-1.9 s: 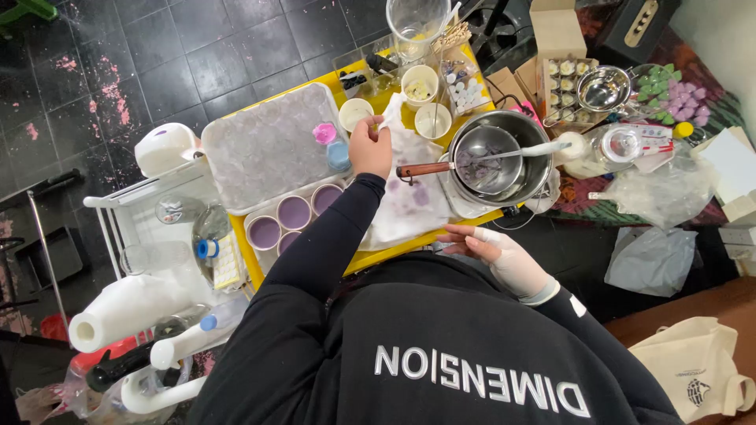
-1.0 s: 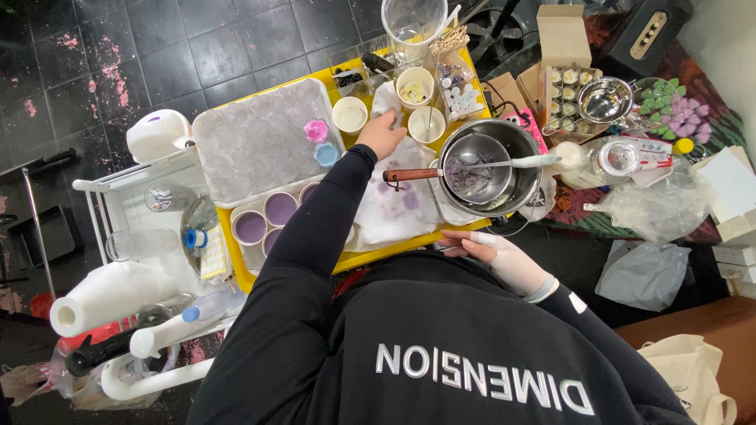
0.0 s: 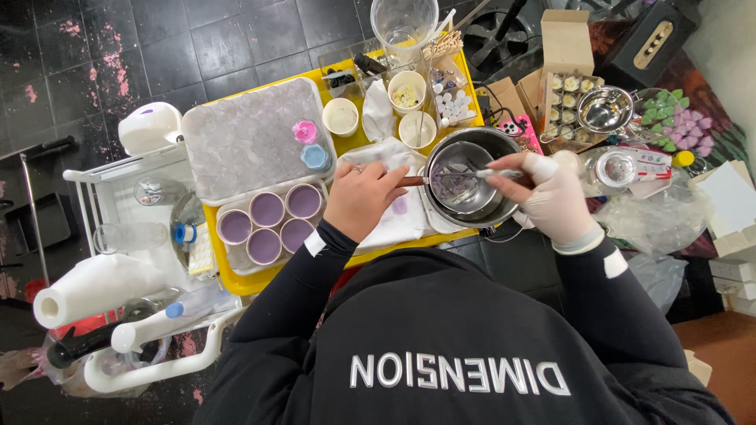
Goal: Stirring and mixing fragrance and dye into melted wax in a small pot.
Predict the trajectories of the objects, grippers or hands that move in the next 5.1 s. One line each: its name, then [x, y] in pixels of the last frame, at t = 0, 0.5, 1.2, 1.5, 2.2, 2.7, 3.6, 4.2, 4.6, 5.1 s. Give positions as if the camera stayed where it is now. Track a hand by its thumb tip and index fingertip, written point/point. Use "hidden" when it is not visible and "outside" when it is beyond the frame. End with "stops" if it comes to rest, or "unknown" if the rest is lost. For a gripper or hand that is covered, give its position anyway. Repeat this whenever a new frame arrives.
metal stirrer with white handle: [477, 174] [484, 169] [472, 190] [461, 189] [487, 175] [489, 176] [492, 181] [493, 168] [494, 167] [489, 159]
left hand: [404, 192]/[406, 171] [395, 190]/[397, 175] [384, 195]/[388, 180] [387, 193]/[391, 179] [394, 183]/[400, 168] [397, 187]/[403, 173] [395, 189]/[400, 172] stops
right hand: [491, 181]/[493, 169] [496, 177]/[496, 172] [497, 194]/[492, 197] [483, 193]/[477, 193] [511, 167]/[504, 171] [512, 165]/[505, 172] [515, 173]/[510, 177] [516, 166]/[510, 167] [521, 162]/[515, 162] [514, 156]/[508, 159]

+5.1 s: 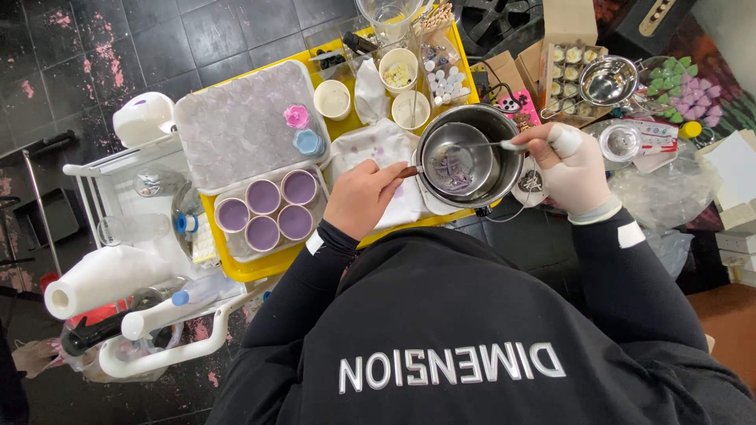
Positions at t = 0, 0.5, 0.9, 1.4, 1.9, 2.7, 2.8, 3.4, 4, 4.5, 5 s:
small steel pot with wooden handle: [457, 158] [457, 160] [456, 161] [457, 161] [456, 162] [457, 163] [459, 162] [470, 162] stops
metal stirrer with white handle: [499, 144] [490, 150] [485, 154] [491, 135] [484, 153] [499, 135] [502, 134] [489, 173] [496, 180] [503, 185] [520, 153]
left hand: [399, 183]/[406, 165] [400, 185]/[407, 165] [400, 186]/[406, 165] [399, 189]/[406, 166] [399, 188]/[406, 168] [397, 185]/[403, 168] [399, 183]/[404, 168] [411, 179]/[416, 166] stops
right hand: [525, 140]/[519, 143] [512, 142]/[505, 147] [510, 139]/[501, 146] [525, 120]/[513, 126] [511, 137]/[503, 143] [525, 131]/[518, 130] [525, 132]/[520, 130] [505, 173]/[500, 173] [508, 188]/[505, 185] [514, 190]/[512, 187] [537, 161]/[538, 159]

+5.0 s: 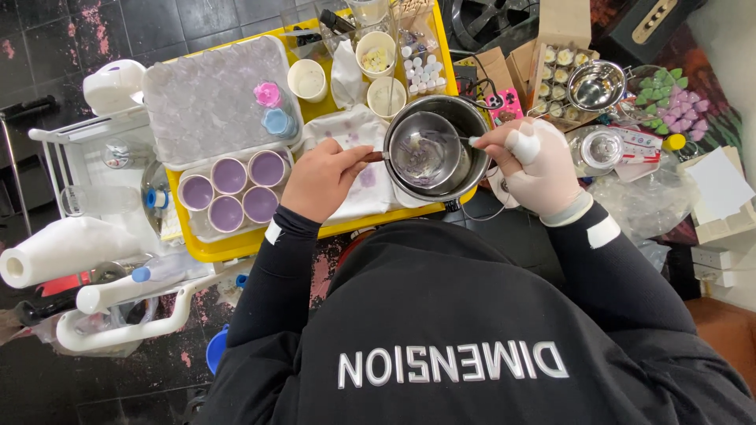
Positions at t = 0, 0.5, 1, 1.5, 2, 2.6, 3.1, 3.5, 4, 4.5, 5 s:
metal stirrer with white handle: [468, 141] [463, 145] [460, 136] [444, 170] [439, 181] [434, 156] [443, 165] [448, 150] [448, 155] [464, 138] [462, 132]
right hand: [484, 149]/[484, 147] [480, 150]/[478, 149] [480, 148]/[478, 144] [456, 175]/[454, 172] [452, 194]/[449, 185] [449, 169]/[446, 165] [461, 186]/[451, 179] [466, 156]/[466, 157] [467, 171]/[463, 165] [482, 143]/[481, 142] [482, 144]/[479, 140]

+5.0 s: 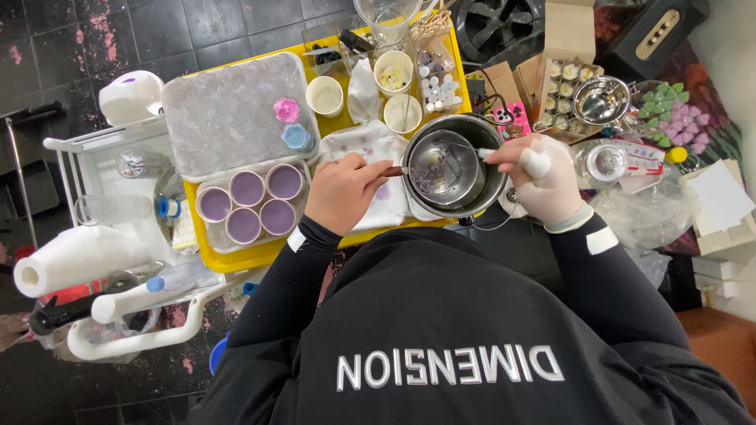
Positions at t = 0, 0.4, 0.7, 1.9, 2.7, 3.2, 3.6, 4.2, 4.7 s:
metal stirrer with white handle: [477, 152] [474, 157] [473, 169] [472, 163] [473, 157] [466, 153] stops
left hand: [385, 181]/[389, 164] [384, 178]/[387, 161] [383, 177]/[386, 160] [378, 174]/[384, 159] [376, 173]/[385, 156] [378, 173]/[382, 157] [373, 171]/[378, 156] stops
right hand: [497, 163]/[494, 160] [491, 174]/[488, 168] [491, 182]/[487, 177] [494, 164]/[492, 164] [501, 161]/[498, 127] [527, 173]/[502, 140] [524, 184]/[498, 144] [509, 196]/[480, 150] [493, 159]/[499, 129]

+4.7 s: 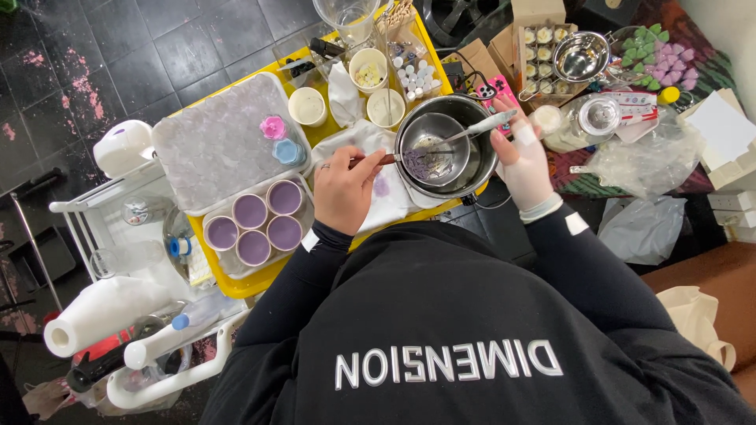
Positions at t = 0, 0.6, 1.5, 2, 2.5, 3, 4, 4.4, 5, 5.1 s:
metal stirrer with white handle: [465, 132] [468, 130] [467, 140] [460, 151] [464, 143] [463, 140] [455, 151] [444, 162] [442, 173] [455, 154]
left hand: [377, 170]/[381, 152] [380, 171]/[384, 155] [399, 177]/[398, 182] [398, 166]/[397, 178] [404, 171]/[399, 183] [405, 172]/[399, 186] [331, 159]/[333, 146] [375, 176]/[377, 160] stops
right hand: [496, 132]/[496, 101] [489, 128]/[485, 124] [500, 118]/[487, 127] [494, 134]/[480, 139] [499, 118]/[482, 128] [495, 113]/[480, 121] [477, 148]/[471, 144] [454, 171]/[452, 163] [445, 178]/[449, 170] [457, 166]/[461, 159]

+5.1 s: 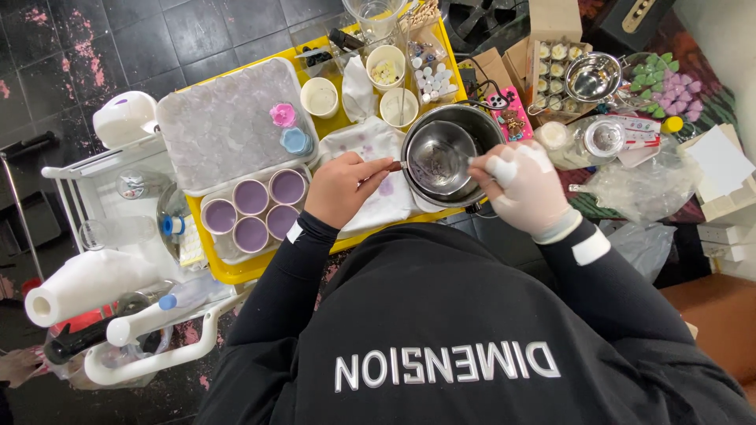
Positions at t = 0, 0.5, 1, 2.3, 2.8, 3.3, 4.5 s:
metal stirrer with white handle: [469, 162] [478, 187] [466, 193] [475, 150] [478, 154] stops
left hand: [383, 174]/[388, 160] [384, 173]/[388, 160] [386, 173]/[388, 159] [383, 175]/[388, 163] [387, 172]/[396, 161] [397, 174]/[403, 161] [395, 176]/[403, 165]
right hand: [471, 173]/[476, 167] [480, 183]/[488, 181] [473, 190]/[476, 189] [486, 159]/[485, 161] [492, 160]/[487, 161] [494, 160]/[490, 162] [497, 156]/[491, 160]

